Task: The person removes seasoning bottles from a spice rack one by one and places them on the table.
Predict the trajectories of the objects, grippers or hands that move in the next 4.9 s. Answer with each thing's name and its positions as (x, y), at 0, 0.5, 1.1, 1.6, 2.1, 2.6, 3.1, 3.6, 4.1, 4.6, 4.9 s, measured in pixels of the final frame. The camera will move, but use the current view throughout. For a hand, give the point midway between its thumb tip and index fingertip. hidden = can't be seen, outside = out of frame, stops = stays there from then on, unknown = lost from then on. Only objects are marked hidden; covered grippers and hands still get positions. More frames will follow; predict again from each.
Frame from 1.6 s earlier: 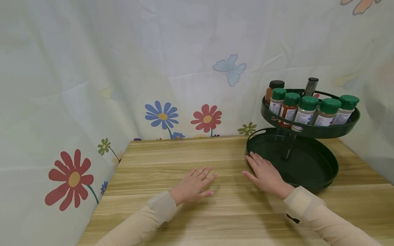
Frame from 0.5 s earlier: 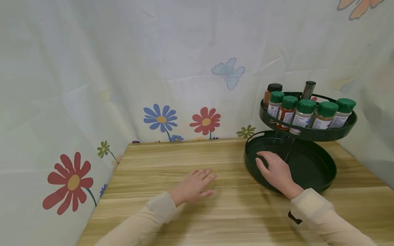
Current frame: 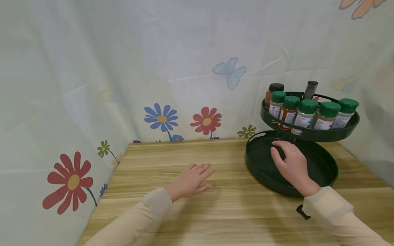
right hand: (273, 145) (286, 138) (310, 128) (331, 123) (349, 120) (345, 119) (341, 120) (342, 120) (347, 117) (353, 116) (352, 115)

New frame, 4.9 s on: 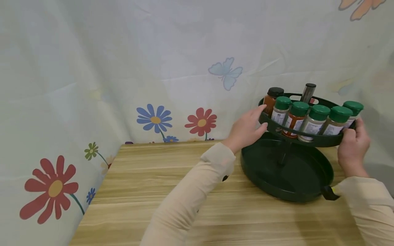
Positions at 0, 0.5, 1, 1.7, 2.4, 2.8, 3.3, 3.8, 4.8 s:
small green-capped spice bottle: (280, 111) (280, 111) (280, 110) (282, 110) (279, 110) (278, 108) (276, 104) (269, 103) (247, 123)
left hand: (267, 115) (275, 109) (279, 112) (281, 115) (281, 117) (282, 114) (281, 107) (274, 104) (252, 120)

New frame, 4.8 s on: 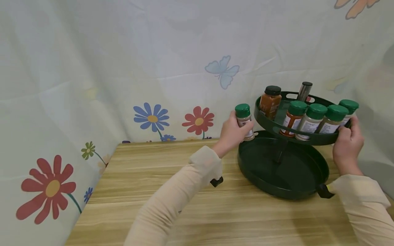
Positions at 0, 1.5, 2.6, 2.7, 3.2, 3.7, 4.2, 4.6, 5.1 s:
small green-capped spice bottle: (245, 122) (217, 150) (191, 163) (189, 165) (183, 170) (181, 172) (181, 172) (181, 173) (182, 169)
left hand: (249, 119) (222, 148) (197, 163) (195, 164) (189, 169) (187, 171) (187, 172) (186, 170) (187, 165)

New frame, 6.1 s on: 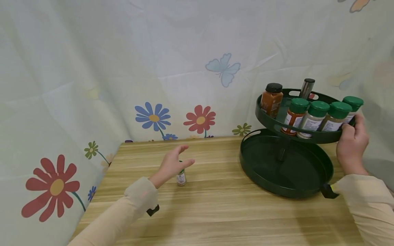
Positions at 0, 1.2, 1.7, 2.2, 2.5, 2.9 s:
left hand: (195, 152) (223, 138) (233, 131) (241, 126) (245, 123) (249, 122)

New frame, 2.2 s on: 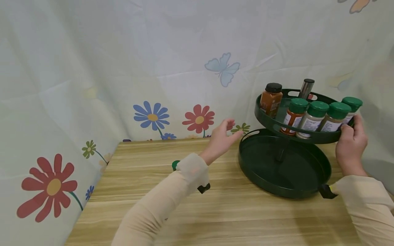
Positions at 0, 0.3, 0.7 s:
left hand: (241, 125) (245, 123) (249, 121)

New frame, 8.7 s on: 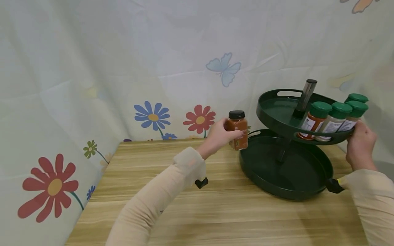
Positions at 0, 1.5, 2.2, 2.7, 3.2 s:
black-capped orange spice bottle: (238, 130) (211, 165) (203, 173) (199, 176) (198, 176)
left hand: (240, 128) (214, 162) (208, 170) (205, 171) (203, 171)

